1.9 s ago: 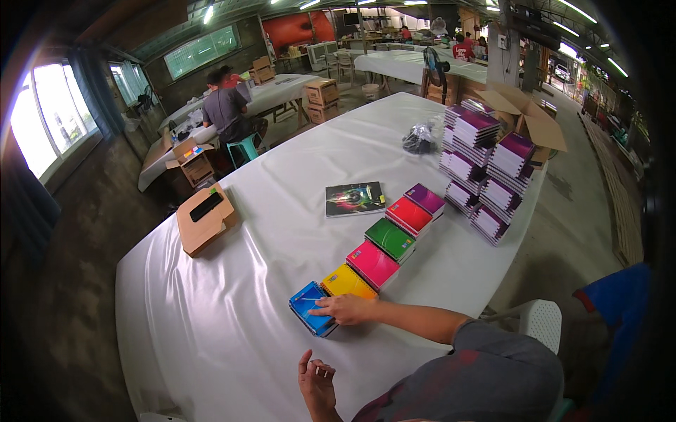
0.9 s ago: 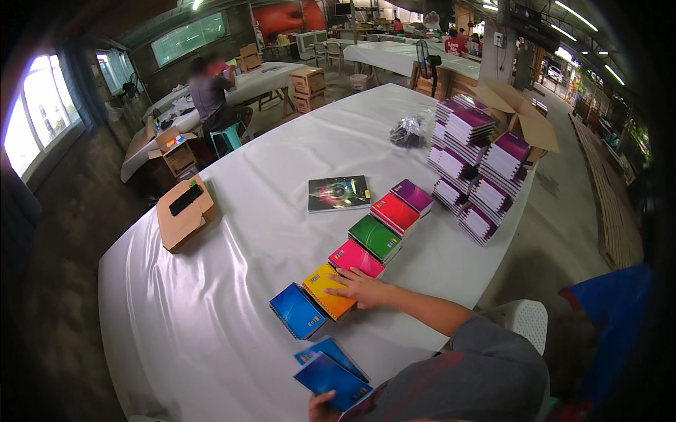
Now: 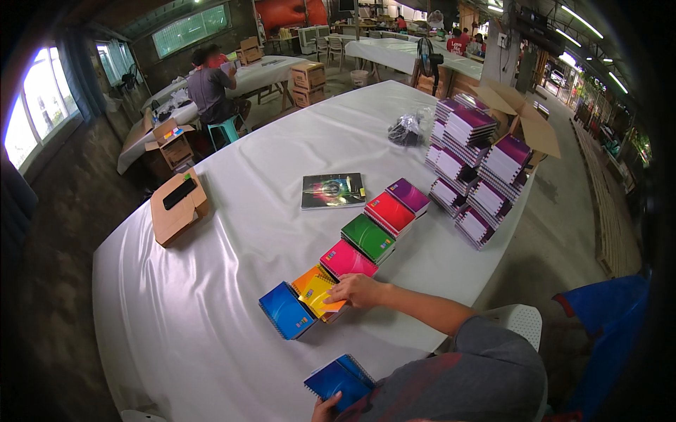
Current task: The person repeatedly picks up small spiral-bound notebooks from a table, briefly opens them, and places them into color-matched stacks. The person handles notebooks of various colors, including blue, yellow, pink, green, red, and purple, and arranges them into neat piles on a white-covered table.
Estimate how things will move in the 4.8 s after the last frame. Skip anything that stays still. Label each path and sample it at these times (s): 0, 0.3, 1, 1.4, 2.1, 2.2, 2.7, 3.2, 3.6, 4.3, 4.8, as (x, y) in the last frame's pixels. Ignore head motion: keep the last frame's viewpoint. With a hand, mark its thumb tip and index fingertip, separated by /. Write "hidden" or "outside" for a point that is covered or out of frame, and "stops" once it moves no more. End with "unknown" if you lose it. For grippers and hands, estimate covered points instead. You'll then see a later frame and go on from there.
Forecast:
blue spiral notebooks: (339, 384) (345, 375) (322, 338) (318, 329) (328, 327) (327, 328) (342, 317) (345, 317) (352, 328) (370, 364) (371, 337)
yellow spiral notebooks: (322, 293) (323, 280) (339, 326) (343, 321) (364, 313) (364, 314) (358, 322) (368, 318) (390, 305) (384, 362) (361, 344)
left hand: (337, 394)/(341, 387) (343, 386)/(346, 379) (311, 337)/(328, 319) (326, 339)/(336, 317) (351, 334)/(349, 318) (356, 334)/(351, 317) (353, 350)/(352, 327) (366, 334)/(354, 319) (345, 330)/(351, 321) (370, 372)/(375, 354) (354, 359)/(364, 345)
right hand: (342, 301)/(327, 299) (339, 288)/(330, 278) (367, 343)/(353, 336) (369, 355)/(352, 329) (377, 304)/(371, 283) (380, 301)/(373, 285) (367, 310)/(363, 297) (376, 317)/(367, 297) (392, 304)/(380, 291) (385, 365)/(352, 359) (374, 278)/(347, 263)

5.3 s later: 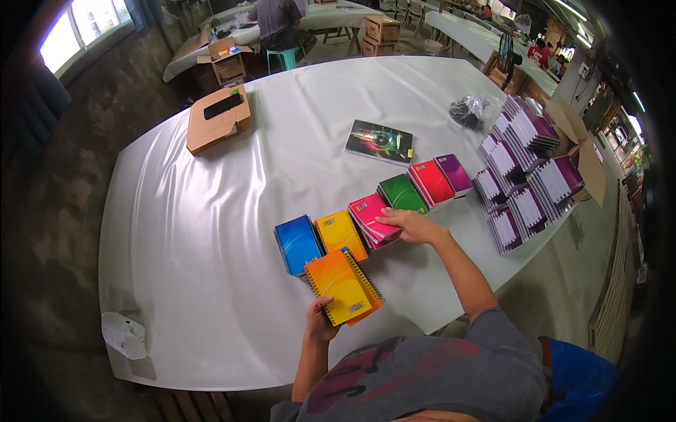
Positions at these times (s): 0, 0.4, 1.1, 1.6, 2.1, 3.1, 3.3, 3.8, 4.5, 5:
yellow spiral notebooks: (340, 287) (338, 283) (349, 285) (402, 308) (391, 292) (389, 281) (391, 280) hidden hidden hidden
pink spiral notebooks: (375, 217) (375, 218) (388, 284) (374, 304) (359, 291) (333, 260) (333, 261) (336, 257) hidden hidden
green spiral notebooks: (402, 194) (402, 194) (402, 194) (402, 194) (400, 200) (356, 285) (358, 285) (347, 290) (383, 288) (403, 313)
red spiral notebook: (431, 180) (431, 180) (431, 180) (431, 180) (431, 180) (431, 180) (432, 182) (373, 267) (363, 304) (373, 350)
purple spiral notebook: (453, 173) (453, 173) (453, 173) (453, 173) (453, 173) (453, 173) (453, 173) (453, 173) (451, 173) (382, 313)
left hand: (327, 298)/(339, 284) (327, 296)/(338, 280) (335, 283)/(357, 278) (358, 310)/(374, 298) (342, 299)/(358, 283) (337, 295)/(348, 278) (341, 295)/(353, 279) (337, 289)/(353, 275) (347, 308)/(356, 293) (362, 318)/(378, 301)
right hand: (399, 233)/(376, 219) (396, 233)/(384, 223) (403, 271)/(393, 272) (387, 271)/(356, 268) (416, 217)/(403, 203) (421, 223)/(415, 195) (441, 209)/(435, 190) (382, 309)/(370, 302) (456, 193)/(453, 183) (403, 289)/(389, 289)

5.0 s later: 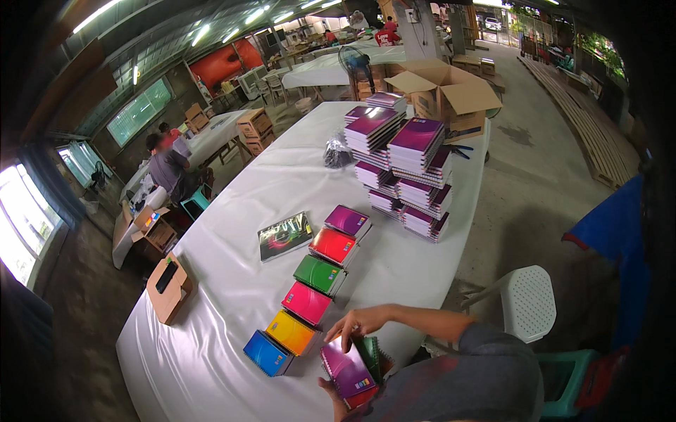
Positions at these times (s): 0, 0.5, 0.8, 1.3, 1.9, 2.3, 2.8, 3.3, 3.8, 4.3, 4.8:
green spiral notebooks: (369, 356) (357, 337) hidden hidden hidden hidden hidden hidden hidden hidden hidden
purple spiral notebook: (348, 367) (342, 359) (344, 354) (345, 356) (344, 355) (412, 327) (494, 231) (489, 189) (444, 144) hidden hidden
left hand: (335, 379)/(346, 359) (345, 371)/(308, 350) (358, 361)/(317, 348) (363, 364)/(324, 349) (366, 354)/(331, 348) (414, 344)/(388, 321) (488, 260)/(470, 237) (479, 225)/(466, 226) (377, 372)/(367, 382) (370, 376)/(365, 397) (373, 372)/(365, 398)
right hand: (354, 339)/(339, 347) (361, 364)/(339, 316) (354, 363)/(341, 327) (352, 361)/(345, 335) (354, 360)/(349, 335) (411, 345)/(415, 303) (484, 263)/(485, 231) (494, 202)/(488, 201) (448, 148)/(442, 161) (435, 161)/(429, 165) (436, 163)/(428, 169)

